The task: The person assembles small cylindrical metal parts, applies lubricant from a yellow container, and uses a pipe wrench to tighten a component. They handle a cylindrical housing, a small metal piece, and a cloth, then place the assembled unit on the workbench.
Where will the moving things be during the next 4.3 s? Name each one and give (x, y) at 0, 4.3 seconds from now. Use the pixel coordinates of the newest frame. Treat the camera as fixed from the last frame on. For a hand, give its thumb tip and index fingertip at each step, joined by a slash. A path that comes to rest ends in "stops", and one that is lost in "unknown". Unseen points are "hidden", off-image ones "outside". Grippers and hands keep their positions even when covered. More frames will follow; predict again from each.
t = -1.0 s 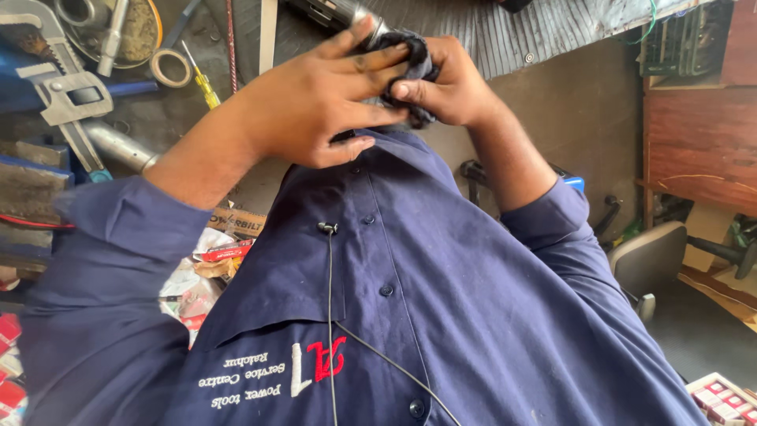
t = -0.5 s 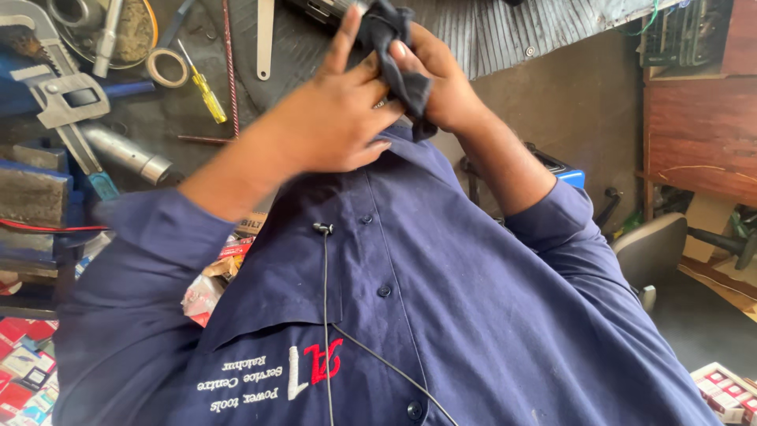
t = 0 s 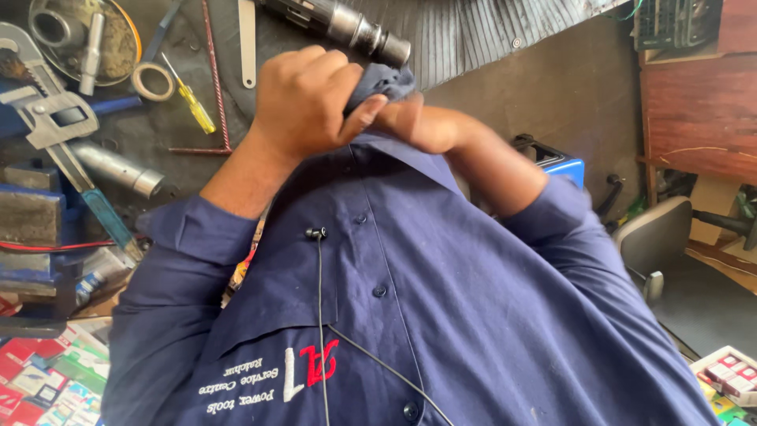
dark cloth rag: (381, 85) (194, 83)
black and silver cylindrical housing: (337, 24) (313, 36)
left hand: (387, 102)/(346, 89) (323, 40)/(326, 33)
right hand: (380, 125)/(333, 110) outside

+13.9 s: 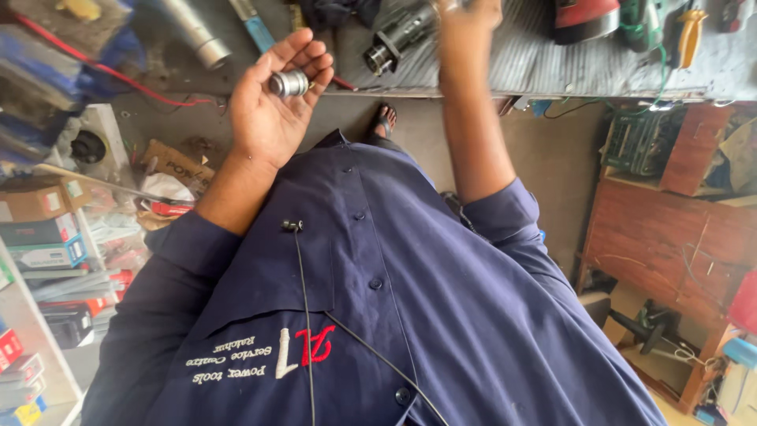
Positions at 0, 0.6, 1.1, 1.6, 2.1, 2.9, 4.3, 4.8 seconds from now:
dark cloth rag: (341, 12) hidden hidden hidden (576, 52) (458, 78) hidden (373, 5)
small grooved metal piston: (290, 83) (481, 39) (522, 47) (557, 46) hidden hidden (468, 52) (520, 18)
left hand: (260, 56)/(303, 34) (430, 10)/outside (483, 27)/(448, 30) unknown
right hand: (437, 1)/outside (500, 62)/(512, 26) (523, 63)/(526, 32) (557, 64)/(559, 34) (563, 59)/(575, 35) (482, 63)/(485, 37) (475, 57)/(470, 34) (500, 31)/outside

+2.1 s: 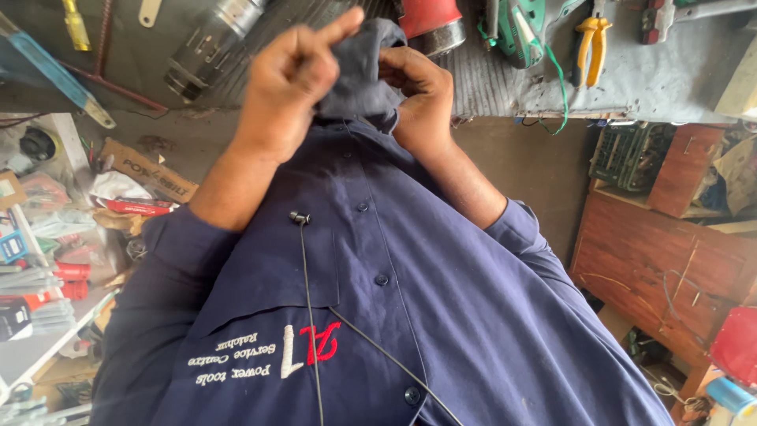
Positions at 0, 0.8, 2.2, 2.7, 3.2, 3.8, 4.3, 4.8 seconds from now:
dark cloth rag: (361, 77) (251, 102) hidden (192, 15) stops
small grooved metal piston: hidden hidden (283, 70) (327, 33) (316, 39) (318, 57) stops
small yellow screwdriver: (74, 22) (74, 22) (74, 22) (70, 11) (207, 44) (288, 50) hidden hidden
left hand: (336, 64)/(345, 56) (223, 87)/(236, 62) unknown
right hand: (360, 83)/(370, 55) (246, 89)/(245, 59) (286, 76)/(288, 49) (314, 47)/(323, 6) (313, 53)/(321, 16) (313, 71)/(336, 45) (312, 71)/(332, 48) (319, 73)/(328, 35)

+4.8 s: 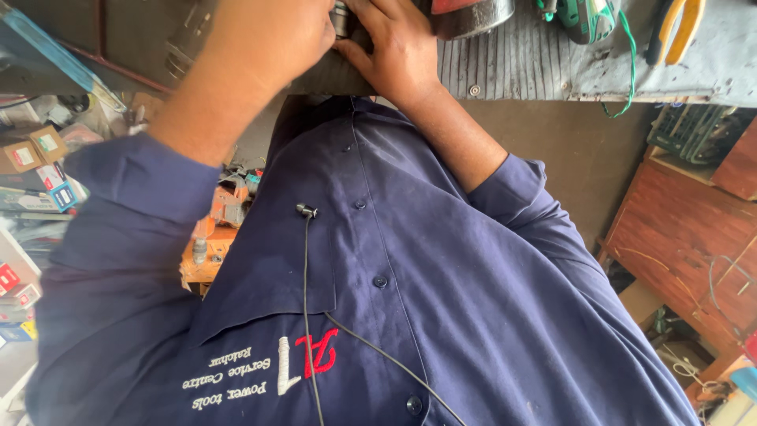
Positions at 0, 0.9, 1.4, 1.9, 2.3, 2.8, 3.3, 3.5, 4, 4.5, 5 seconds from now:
small grooved metal piston: (339, 20) (342, 20) (345, 21) (363, 21) (364, 20) (367, 37) (414, 44) (435, 51) (482, 50) (510, 57) (525, 43)
small yellow screwdriver: hidden hidden hidden hidden hidden hidden (362, 47) (387, 79) (414, 70) (476, 64) (500, 44)
left hand: (321, 18)/(320, 4) (326, 15)/(322, 4) (336, 32)/(328, 28) (346, 23)/(344, 3) (347, 27)/(336, 24) (351, 23)/(348, 27) (370, 62)/(360, 29) (390, 90)/(395, 64) (419, 81)/(423, 56) (486, 65)/(486, 52) (511, 43)/(510, 34)
right hand: (341, 45)/outside (336, 43)/outside (343, 43)/outside (356, 48)/(354, 14) (357, 38)/(358, 7) (370, 59)/(366, 18) (404, 61)/(411, 15) (423, 65)/(436, 26) (468, 56)/(492, 29) (493, 79)/(519, 36) (514, 68)/(537, 18)

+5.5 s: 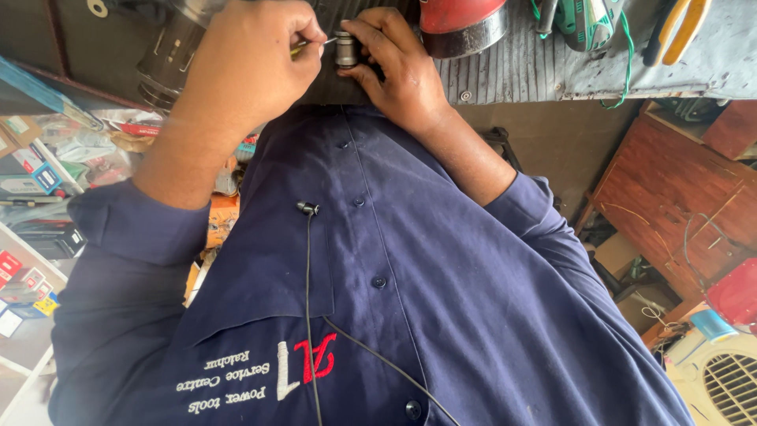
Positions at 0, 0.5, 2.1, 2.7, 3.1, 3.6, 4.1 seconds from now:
small grooved metal piston: (347, 50) (347, 50) (350, 79) (353, 107) (355, 106) (350, 115) (354, 103)
small yellow screwdriver: (302, 46) (326, 50) hidden (331, 94) hidden hidden hidden
right hand: (344, 77)/(346, 22) (348, 75)/(350, 23) (357, 89)/(347, 56) (362, 114)/(341, 91) (361, 116)/(345, 87) (365, 118)/(340, 99) (356, 119)/(343, 80)

